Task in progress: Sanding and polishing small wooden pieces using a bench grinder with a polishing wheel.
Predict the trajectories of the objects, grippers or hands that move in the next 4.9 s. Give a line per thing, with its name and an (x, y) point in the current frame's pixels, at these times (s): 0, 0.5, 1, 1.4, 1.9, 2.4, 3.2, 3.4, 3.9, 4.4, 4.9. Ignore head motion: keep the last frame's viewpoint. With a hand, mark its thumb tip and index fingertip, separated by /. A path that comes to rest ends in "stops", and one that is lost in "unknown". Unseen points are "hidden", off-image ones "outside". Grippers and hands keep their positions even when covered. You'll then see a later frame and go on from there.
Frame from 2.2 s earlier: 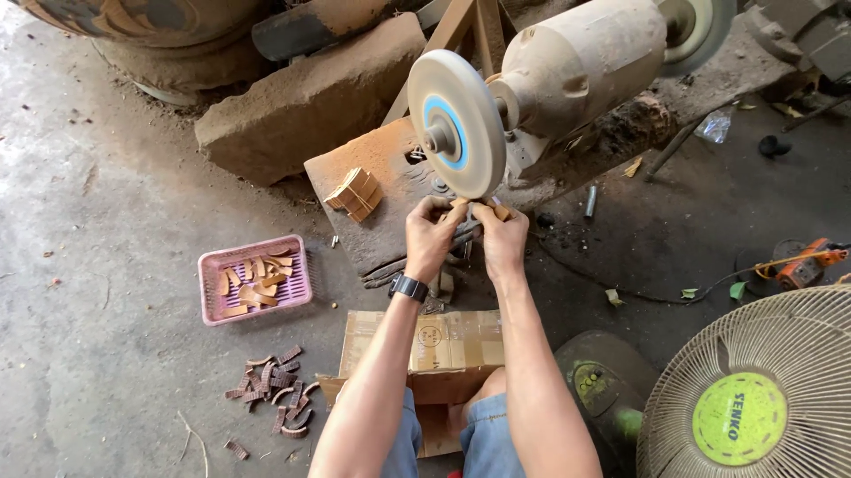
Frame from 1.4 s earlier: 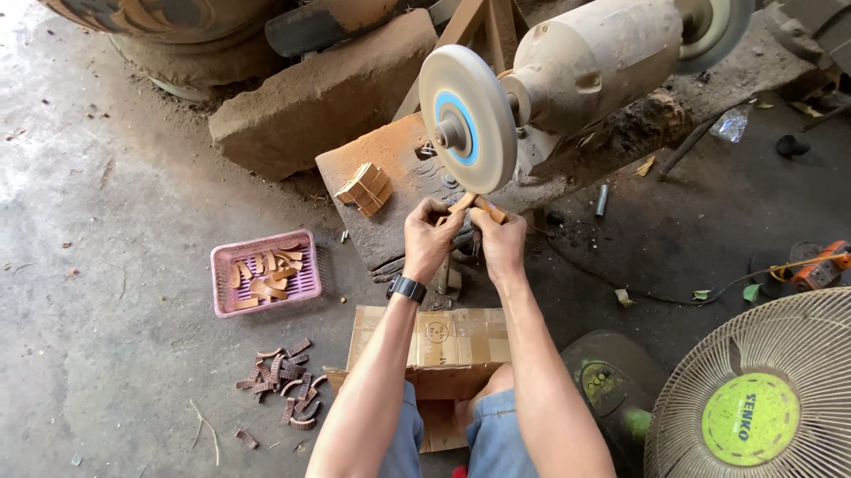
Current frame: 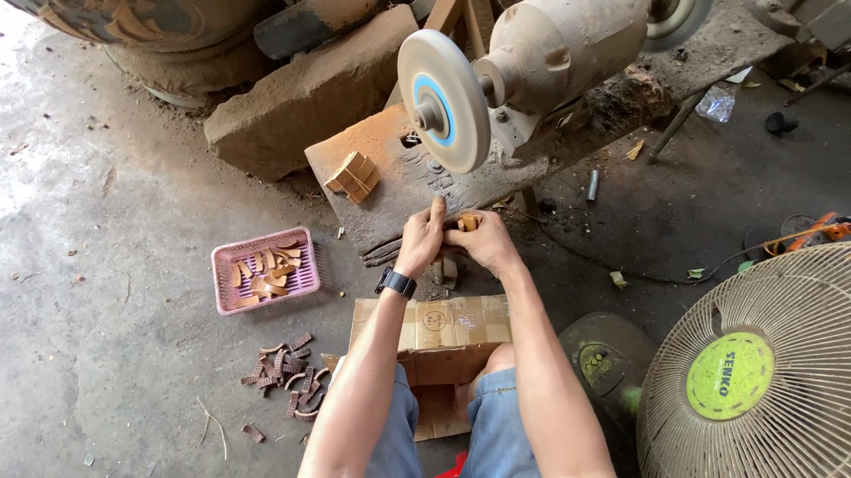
handful of small wooden pieces: (468, 222) (486, 205) (487, 204) (489, 204) (487, 204) (485, 204) (485, 204) (481, 204) stops
left hand: (441, 198)/(445, 224) (448, 206)/(448, 206) (455, 210)/(454, 204) (459, 207)/(456, 198) (456, 205)/(451, 200) (457, 207)/(452, 197) (455, 206)/(451, 200) (450, 205)/(447, 200) (442, 206)/(438, 199) stops
right hand: (446, 234)/(444, 227) (462, 204)/(459, 199) (462, 203)/(460, 197) (464, 198)/(463, 192) (462, 197)/(464, 189) (460, 198)/(462, 191) (461, 197)/(464, 189) (457, 197)/(461, 189) stops

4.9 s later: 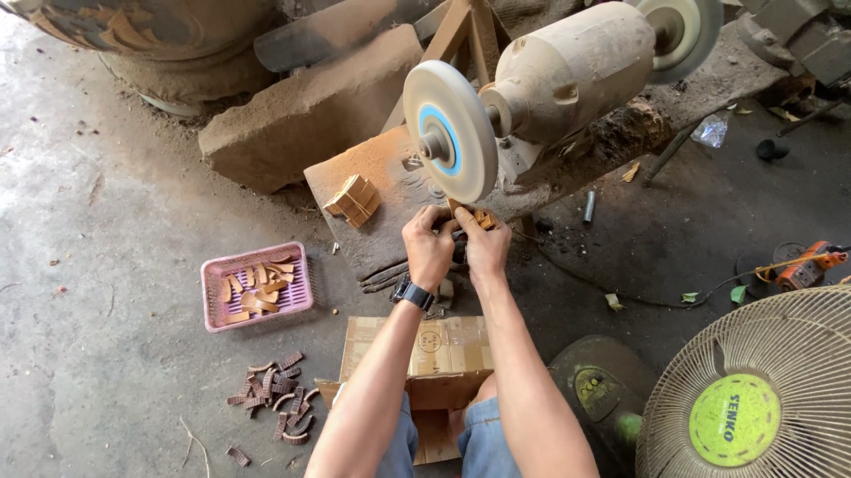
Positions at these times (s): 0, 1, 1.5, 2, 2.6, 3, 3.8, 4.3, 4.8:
left hand: (452, 219)/(449, 212) (457, 229)/(451, 222) (460, 237)/(452, 229) (464, 234)/(458, 222) (459, 225)/(459, 216) (461, 227)/(459, 217) (463, 225)/(461, 217) (455, 224)/(454, 215) (455, 223)/(452, 214)
right hand: (459, 211)/(463, 200) (462, 219)/(465, 213) (463, 227)/(465, 222) (468, 222)/(470, 217) (468, 216)/(471, 209) (469, 218)/(471, 211) (473, 215)/(474, 211) (463, 213)/(467, 205) (463, 211)/(465, 203)

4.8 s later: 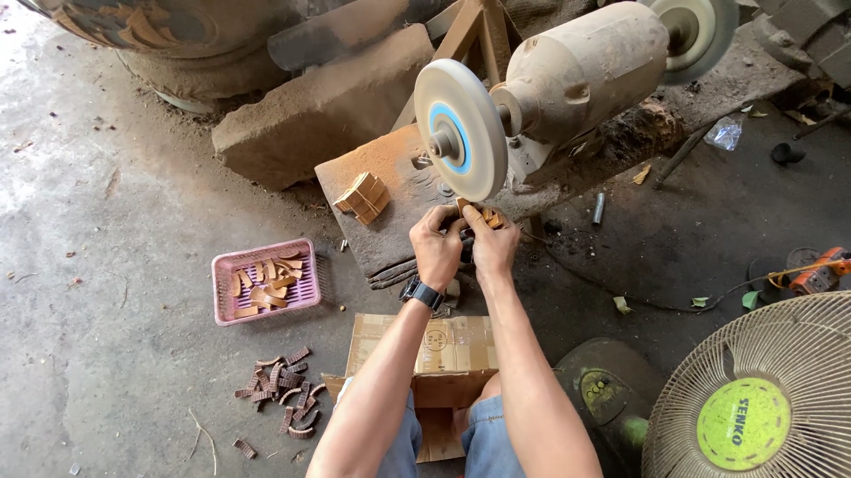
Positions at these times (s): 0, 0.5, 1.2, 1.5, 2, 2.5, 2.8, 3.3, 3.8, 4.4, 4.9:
left hand: (460, 219)/(458, 210) (468, 218)/(465, 210) (456, 227)/(452, 217) (461, 225)/(444, 204) (448, 202)/(450, 201) (456, 210)/(454, 212) (443, 217)/(432, 209) (462, 210)/(456, 214) (460, 210)/(454, 211) (465, 210)/(462, 212) (462, 219)/(456, 206)
right hand: (468, 207)/(471, 200) (476, 207)/(480, 198) (457, 214)/(457, 212) (476, 213)/(478, 206) (467, 197)/(475, 188) (471, 203)/(478, 193) (457, 210)/(467, 195) (473, 217)/(477, 220) (470, 217)/(478, 219) (476, 213)/(481, 219) (475, 220)/(478, 212)

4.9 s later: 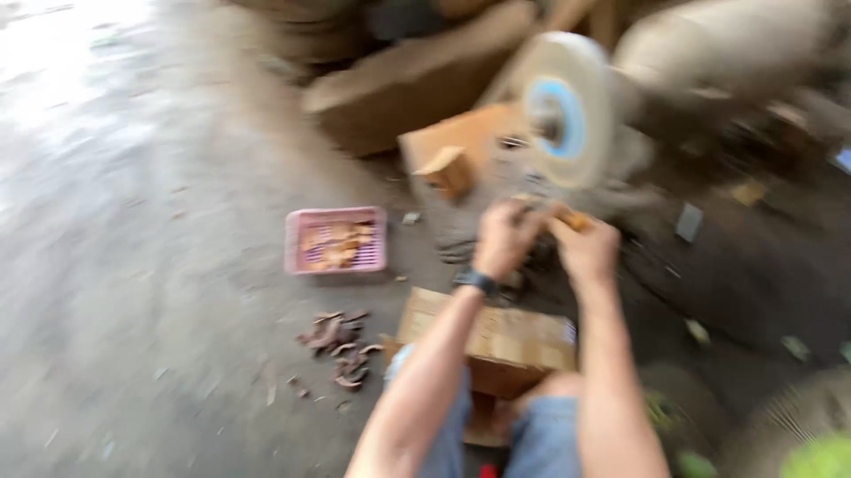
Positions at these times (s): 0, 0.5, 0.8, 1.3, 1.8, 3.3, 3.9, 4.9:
small curved wooden piece: (543, 207) (560, 205) (550, 208) (530, 202) (540, 207) (539, 211) hidden hidden
handful of small wooden pieces: (573, 219) (600, 225) (592, 223) (564, 217) (571, 224) (572, 226) (433, 244) hidden
left hand: (542, 217)/(537, 203) (552, 209)/(555, 208) (543, 205)/(544, 205) (523, 209)/(514, 205) (538, 216)/(531, 217) (535, 220)/(526, 222) (411, 224)/(439, 231) (299, 223)/(300, 225)
right hand: (552, 220)/(556, 213) (577, 216)/(579, 209) (569, 205)/(574, 198) (540, 209)/(548, 202) (549, 216)/(549, 206) (547, 215)/(548, 204) (431, 266)/(459, 216) (487, 300)/(495, 272)

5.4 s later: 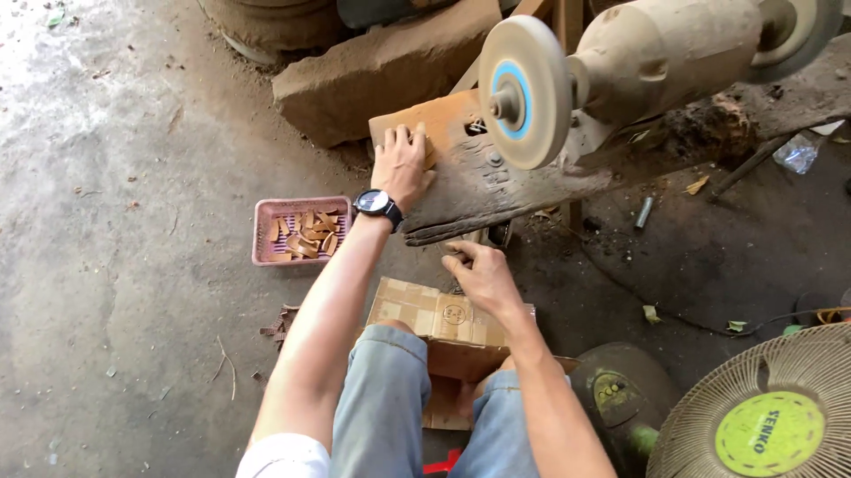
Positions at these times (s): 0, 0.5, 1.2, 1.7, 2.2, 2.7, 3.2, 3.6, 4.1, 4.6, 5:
rubber-banded bundle of wooden pieces: (415, 149) (416, 164) (383, 190) (407, 188) (409, 196) (408, 151) stops
small curved wooden piece: hidden hidden hidden hidden (468, 192) (472, 215) (524, 217) (519, 214) (529, 193) (518, 181) (511, 172)
left hand: (433, 176)/(418, 120) (393, 153)/(417, 148) (372, 183)/(386, 162) (401, 186)/(412, 179) (386, 166)/(419, 168) (429, 173)/(408, 150) (476, 192)/(484, 203) (527, 232)/(523, 216) (524, 206)/(518, 194) (515, 199)/(511, 188) (508, 186)/(507, 180)
right hand: (446, 261)/(451, 244) (472, 215)/(469, 214) (442, 174)/(437, 174) (416, 199)/(416, 186) (487, 184)/(488, 183) (480, 197)/(480, 197) (526, 204)/(537, 189) (539, 206)/(548, 195) (541, 189)/(540, 182) (523, 184)/(523, 179) (515, 176)/(518, 169)

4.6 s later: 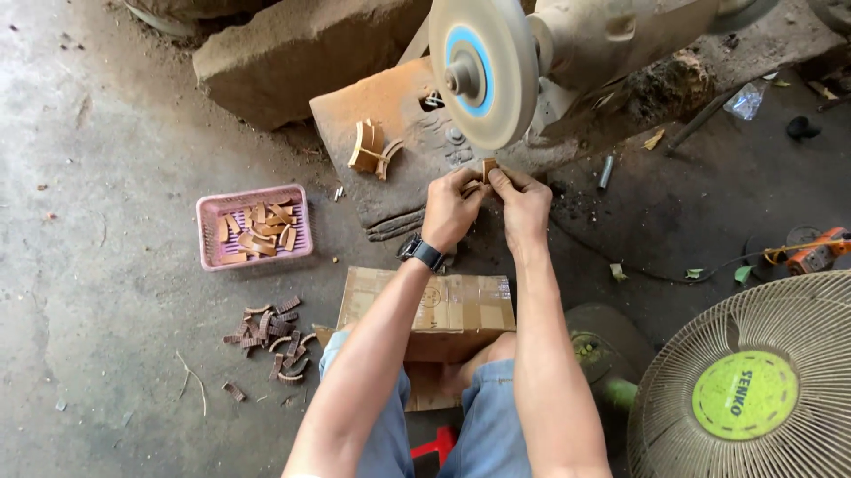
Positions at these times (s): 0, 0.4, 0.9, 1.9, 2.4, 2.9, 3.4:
small curved wooden piece: (489, 169) (483, 160) (473, 155) (474, 159) stops
left hand: (489, 189)/(484, 177) (482, 175)/(480, 169) (472, 175)/(470, 165) (473, 178)/(471, 168) stops
right hand: (494, 171)/(493, 165) (486, 164)/(488, 156) (474, 162)/(476, 156) (476, 166)/(478, 160) stops

